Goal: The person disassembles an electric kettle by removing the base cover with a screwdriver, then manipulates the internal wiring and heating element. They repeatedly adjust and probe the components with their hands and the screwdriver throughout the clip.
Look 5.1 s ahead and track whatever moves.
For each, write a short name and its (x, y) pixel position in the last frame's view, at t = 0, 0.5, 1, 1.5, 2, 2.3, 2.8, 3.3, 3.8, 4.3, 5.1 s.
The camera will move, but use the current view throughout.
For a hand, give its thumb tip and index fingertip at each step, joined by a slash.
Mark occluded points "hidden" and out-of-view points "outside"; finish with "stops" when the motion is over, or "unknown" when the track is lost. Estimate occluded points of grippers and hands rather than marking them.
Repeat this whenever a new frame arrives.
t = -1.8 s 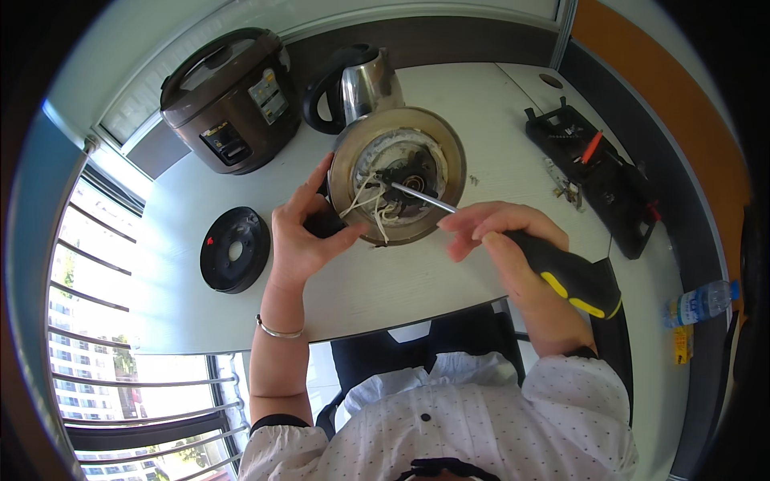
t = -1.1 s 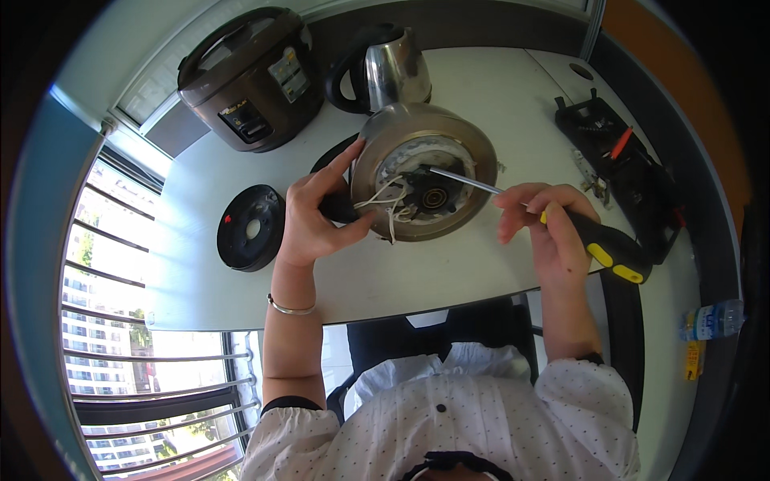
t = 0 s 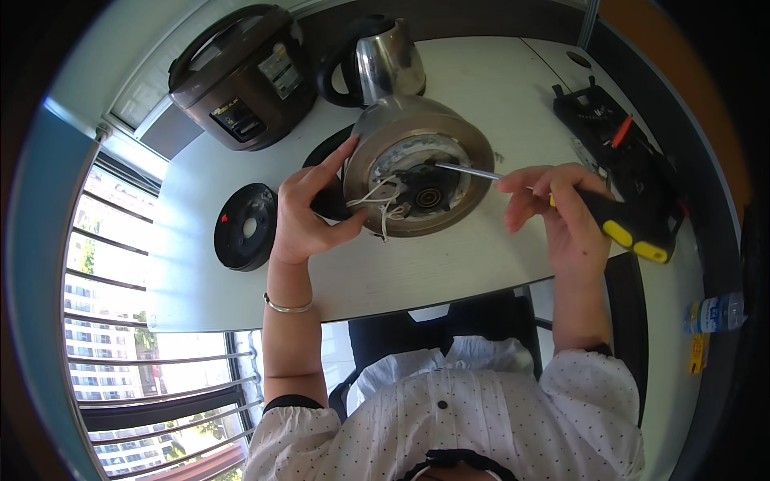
steel kettle with exposed wiring: (417, 165) (419, 166) (416, 166) (398, 165) (391, 160) (384, 162) (377, 159) (381, 157) (382, 156) (377, 154) (391, 157)
black and yellow screwdriver: (565, 200) (566, 148) (562, 162) (558, 204) (547, 190) (548, 199) (547, 208) (547, 201) (546, 183) stops
left hand: (357, 211)/(353, 141) (355, 212)/(359, 145) (353, 212)/(356, 143) (330, 207)/(333, 140) (324, 209)/(322, 144) (315, 216)/(315, 152) (315, 211)/(310, 147) (345, 213)/(313, 145) (341, 200)/(314, 142) (339, 203)/(312, 144) (372, 233)/(326, 140)
right hand: (567, 181)/(539, 190) (571, 117)/(551, 144) (565, 132)/(550, 155) (551, 188)/(530, 198) (543, 179)/(530, 193) (540, 198)/(523, 202) (531, 217)/(520, 214) (532, 209)/(520, 207) (546, 173)/(527, 185) (546, 166)/(528, 177) (551, 160)/(533, 171)

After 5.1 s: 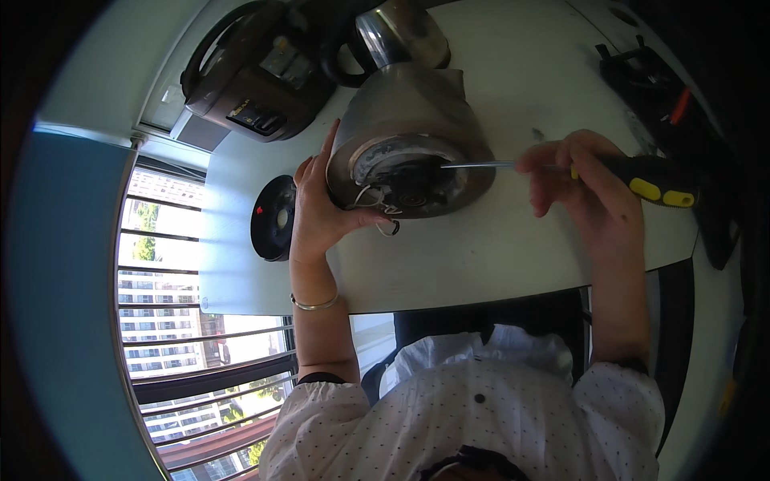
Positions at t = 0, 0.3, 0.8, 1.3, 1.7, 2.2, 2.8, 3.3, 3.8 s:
black and yellow screwdriver: (580, 172) (581, 161) (569, 110) (566, 114) (569, 125) (574, 136) (569, 131) (564, 124) (567, 118)
left hand: (391, 227)/(338, 130) (390, 206)/(341, 124) (395, 204)/(345, 119) (394, 207)/(343, 121) (391, 211)/(337, 130) (402, 220)/(336, 140) (409, 217)/(341, 138) (405, 219)/(340, 143) (390, 212)/(335, 144)
right hand: (586, 147)/(562, 163) (583, 132)/(553, 147) (558, 63)/(538, 104) (569, 78)/(536, 111) (573, 96)/(544, 123) (579, 132)/(565, 149) (596, 129)/(578, 144) (584, 106)/(569, 131) (562, 95)/(546, 131)

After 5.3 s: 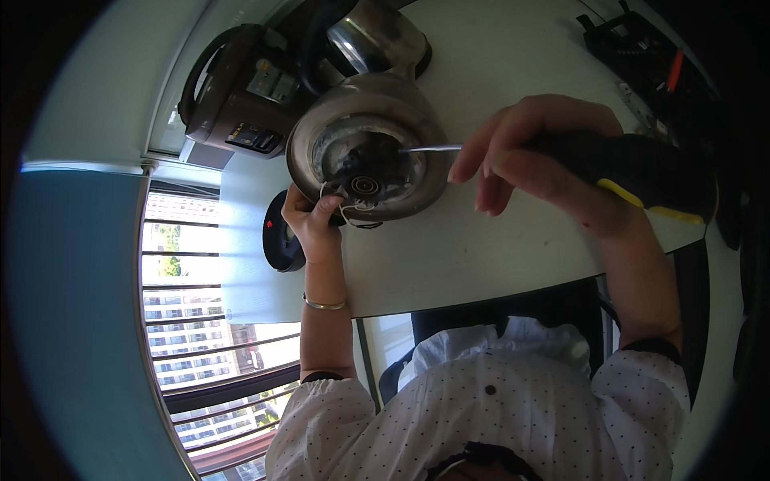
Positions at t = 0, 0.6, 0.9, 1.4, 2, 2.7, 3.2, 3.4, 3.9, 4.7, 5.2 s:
steel kettle with exposed wiring: (367, 147) (364, 145) (364, 145) (367, 145) (371, 147) (362, 157) (351, 170) (351, 170) (352, 160) (360, 144) (359, 148)
black and yellow screwdriver: (553, 153) (543, 142) (526, 113) (522, 109) (521, 110) (518, 115) (526, 105) (528, 104) (538, 99) (540, 85) (559, 110)
left hand: (335, 195)/(321, 176) (330, 190)/(318, 171) (329, 191)/(318, 171) (331, 192)/(321, 173) (350, 203)/(326, 185) (363, 220)/(315, 187) (337, 223)/(307, 189) (327, 220)/(305, 187) (293, 189)/(296, 177) (303, 209)/(271, 148) (288, 192)/(273, 150)
right hand: (503, 164)/(492, 167) (493, 143)/(484, 161) (510, 84)/(487, 114) (504, 77)/(480, 106) (494, 77)/(476, 113) (491, 72)/(465, 116) (516, 53)/(476, 103) (524, 50)/(478, 98) (548, 57)/(493, 81) (553, 39)/(512, 71) (555, 77)/(495, 97)

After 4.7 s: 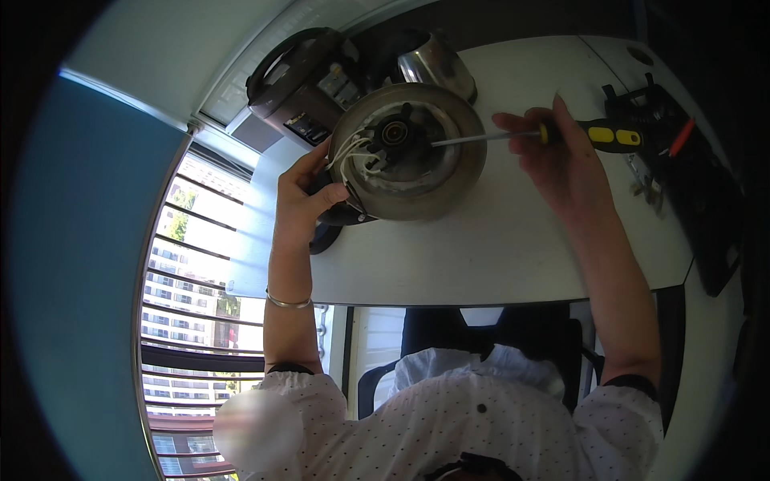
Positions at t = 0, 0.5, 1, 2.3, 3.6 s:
steel kettle with exposed wiring: (407, 153) (404, 157) (385, 180) (392, 184) (395, 183)
black and yellow screwdriver: (549, 132) (553, 147) (499, 99) (523, 153) (527, 163)
left hand: (351, 189)/(333, 137) (340, 174)/(334, 139) (317, 194)/(327, 159) (327, 213)/(332, 173) (325, 216)/(329, 175)
right hand: (564, 100)/(530, 119) (553, 124)/(513, 133) (446, 82)/(425, 112) (508, 116)/(493, 150) (534, 137)/(495, 155)

